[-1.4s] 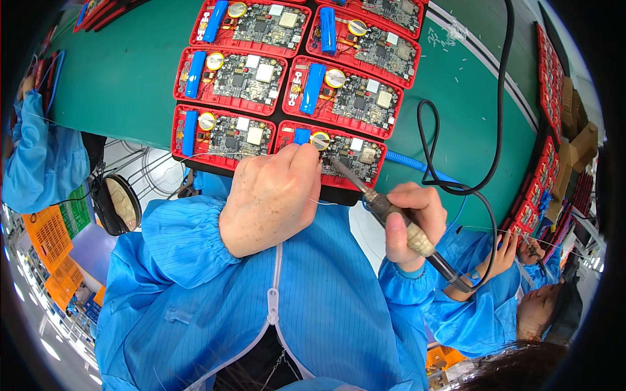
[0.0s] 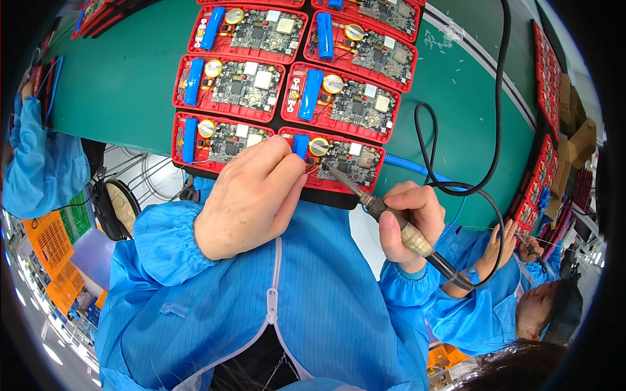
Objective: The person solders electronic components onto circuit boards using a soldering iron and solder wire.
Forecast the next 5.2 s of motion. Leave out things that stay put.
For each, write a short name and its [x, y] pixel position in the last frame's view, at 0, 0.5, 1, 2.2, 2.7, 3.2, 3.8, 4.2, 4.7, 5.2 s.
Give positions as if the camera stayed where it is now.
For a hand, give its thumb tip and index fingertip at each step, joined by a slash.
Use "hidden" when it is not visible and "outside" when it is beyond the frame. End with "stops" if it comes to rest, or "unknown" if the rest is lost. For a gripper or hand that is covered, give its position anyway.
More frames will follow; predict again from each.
soldering iron: [403, 229] [414, 229] [402, 227] [399, 229] [419, 235] [568, 226] hidden [582, 227] [382, 131] [369, 127]
thin solder wire: [227, 163] [227, 163] [228, 162] [235, 162] [238, 160] [209, 150] [135, 154] [135, 155] [234, 120] [234, 124]
left hand: [294, 177]/[293, 176] [295, 179]/[294, 177] [297, 178]/[296, 174] [305, 177]/[304, 177] [308, 178]/[305, 178] [282, 180]/[267, 174] [177, 160]/[165, 163] [210, 128]/[208, 119] [322, 132]/[316, 121] [322, 127]/[322, 119]
right hand: [374, 213]/[393, 202] [395, 214]/[409, 204] [373, 211]/[391, 201] [371, 213]/[388, 203] [397, 221]/[409, 209] [582, 284]/[568, 194] unknown

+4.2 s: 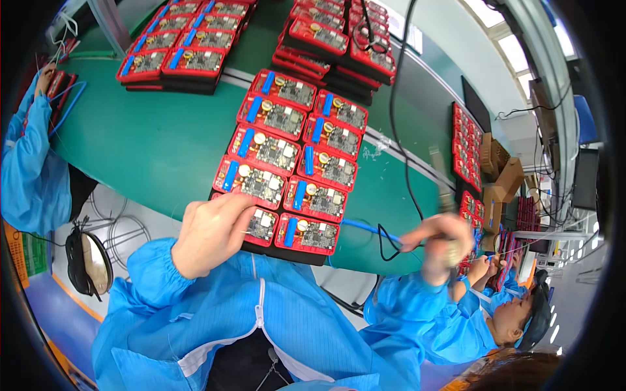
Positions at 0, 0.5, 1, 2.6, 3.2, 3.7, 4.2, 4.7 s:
soldering iron: [447, 220] [338, 216] [329, 215] [358, 247] stops
thin solder wire: [190, 215] [247, 208] [249, 211] hidden [254, 207] stops
left hand: [250, 209]/[249, 204] [302, 219]/[298, 213] [302, 216]/[302, 212] unknown
right hand: [432, 258]/[438, 213] [327, 225]/[323, 214] [321, 225]/[314, 213] [346, 239]/[354, 232] [341, 237]/[350, 232] stops

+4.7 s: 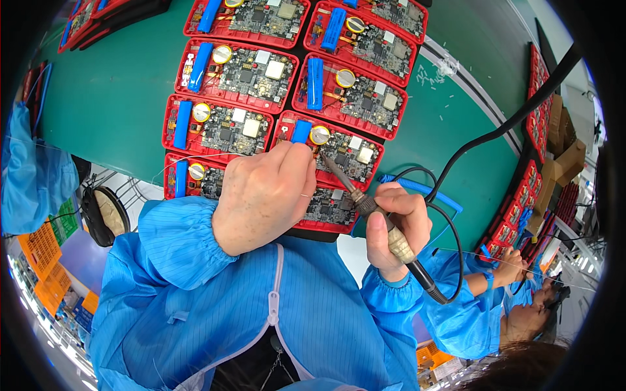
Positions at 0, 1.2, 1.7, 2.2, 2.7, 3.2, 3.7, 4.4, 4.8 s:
soldering iron: [386, 229] [462, 169] [407, 130] [386, 122] [452, 164] [410, 181] [409, 179] [422, 173] [466, 118]
thin solder wire: [236, 154] [307, 148] [255, 107] [252, 108] [333, 135] [336, 134] [342, 133] [335, 134] [323, 78]
left hand: [302, 168]/[302, 164] [315, 126]/[312, 112] [327, 121]/[329, 110] [332, 117]/[328, 109] [328, 112]/[322, 110] [329, 107]/[322, 108] [330, 105]/[324, 107] [328, 106]/[321, 105] [331, 58]/[327, 48]
right hand: [366, 211]/[381, 203] [425, 160]/[450, 117] [366, 126]/[383, 122] [371, 133]/[367, 120] [435, 172]/[440, 113] [387, 163]/[406, 154] [386, 162]/[404, 152] [404, 158]/[421, 149] [430, 105]/[458, 75]

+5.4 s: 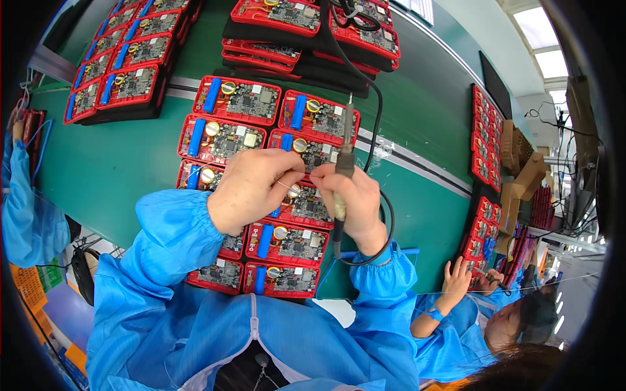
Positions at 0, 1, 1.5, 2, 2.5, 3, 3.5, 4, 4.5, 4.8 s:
soldering iron: [343, 178] [407, 230] [349, 222] [358, 208] [357, 211] [357, 213] [357, 213] [376, 203] [434, 189] [462, 195]
thin solder wire: [284, 185] [282, 185] [282, 187] [285, 180] [286, 178] [286, 174] [288, 173] [284, 181] [243, 125] [234, 134]
left hand: [297, 173]/[297, 168] [289, 171]/[284, 169] [291, 170]/[285, 168] [292, 166]/[286, 166] [288, 168]/[282, 168] [289, 165]/[285, 164] [288, 164]/[283, 163] [287, 169]/[281, 164] [314, 136]/[310, 131] [308, 136]/[303, 133]
right hand: [322, 189]/[320, 179] [401, 234]/[412, 208] [329, 212]/[353, 200] [337, 192]/[348, 189] [333, 195]/[344, 192] [331, 197]/[343, 193] [331, 197]/[343, 192] [357, 188]/[370, 183] [441, 205]/[436, 174] [468, 187]/[469, 165]

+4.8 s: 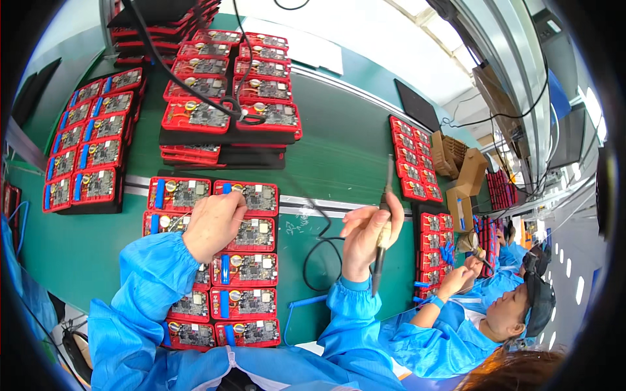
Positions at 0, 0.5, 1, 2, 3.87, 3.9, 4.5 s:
soldering iron: [383, 223] [281, 218] [324, 227] [319, 214] [305, 221] stops
thin solder wire: [186, 217] [184, 219] [182, 217] [235, 216] [242, 216] stops
right hand: [385, 215]/[385, 195] [268, 221]/[263, 212] [303, 208]/[308, 209] [302, 198]/[308, 202] [282, 207]/[290, 209] stops

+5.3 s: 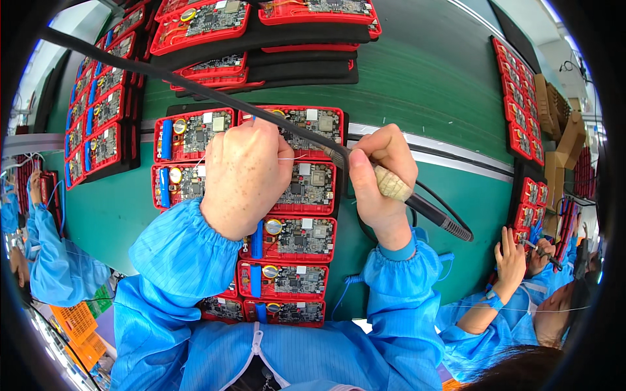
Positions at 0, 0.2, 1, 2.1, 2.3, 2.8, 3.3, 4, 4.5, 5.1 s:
soldering iron: [383, 179] [387, 177] [410, 161] hidden hidden hidden hidden hidden hidden hidden
thin solder wire: [286, 158] [285, 159] [142, 217] hidden hidden hidden hidden hidden hidden hidden
left hand: [275, 140]/[270, 137] [273, 144]/[266, 141] [144, 181]/[149, 180] [115, 197]/[117, 199] [112, 168]/[119, 158] [111, 160]/[117, 157] [106, 162]/[111, 160] [93, 160]/[98, 161] [92, 159]/[97, 167] [85, 175]/[81, 164]
right hand: [348, 150]/[360, 154] [356, 148]/[367, 152] [409, 134]/[407, 142] unknown

